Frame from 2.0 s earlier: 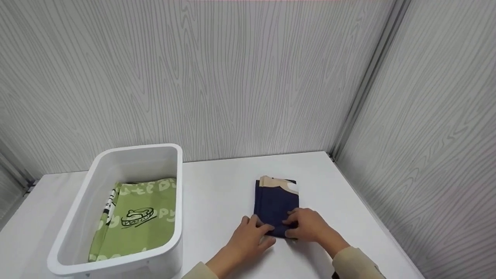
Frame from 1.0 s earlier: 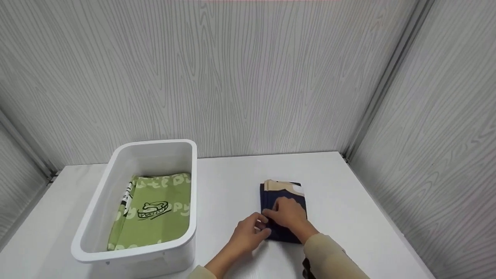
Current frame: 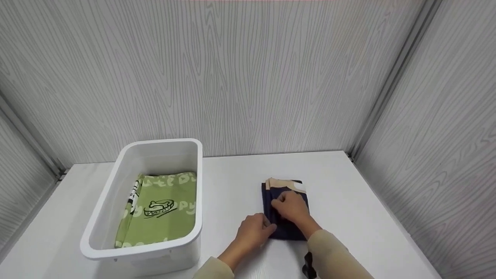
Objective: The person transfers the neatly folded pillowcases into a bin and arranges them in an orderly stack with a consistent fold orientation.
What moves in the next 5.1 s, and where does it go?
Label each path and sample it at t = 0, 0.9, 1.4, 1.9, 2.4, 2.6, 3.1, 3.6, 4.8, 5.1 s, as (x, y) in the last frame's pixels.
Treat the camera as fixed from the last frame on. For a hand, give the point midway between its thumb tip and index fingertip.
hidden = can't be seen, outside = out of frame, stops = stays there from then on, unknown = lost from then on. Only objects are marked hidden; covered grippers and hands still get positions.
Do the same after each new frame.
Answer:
left hand: (269, 224) (265, 232) (269, 221) (274, 221) (250, 198) (248, 200) (247, 199) (250, 200) (252, 193) (254, 192)
right hand: (273, 202) (262, 194) (269, 191) (279, 203) (306, 197) (308, 200) (311, 199) (309, 200) (305, 200) (303, 199)

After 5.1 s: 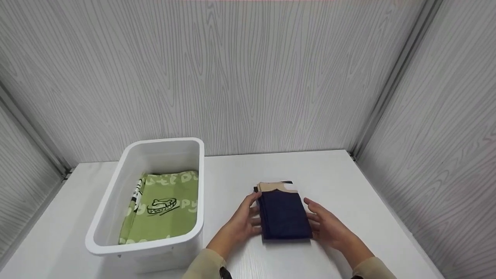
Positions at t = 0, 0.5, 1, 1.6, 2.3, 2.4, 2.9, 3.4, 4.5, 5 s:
folded navy pillowcase with beige and white pattern: (282, 211) (280, 213) (281, 214) (280, 214) (281, 212) (281, 211) (283, 208) (283, 205) (282, 197) (285, 195)
left hand: (255, 190) (259, 193) (265, 199) (264, 204) (264, 202) (264, 201) (265, 198) (265, 196) (263, 188) (265, 186)
right hand: (304, 198) (298, 197) (294, 198) (292, 204) (294, 203) (294, 203) (295, 200) (296, 197) (297, 189) (300, 187)

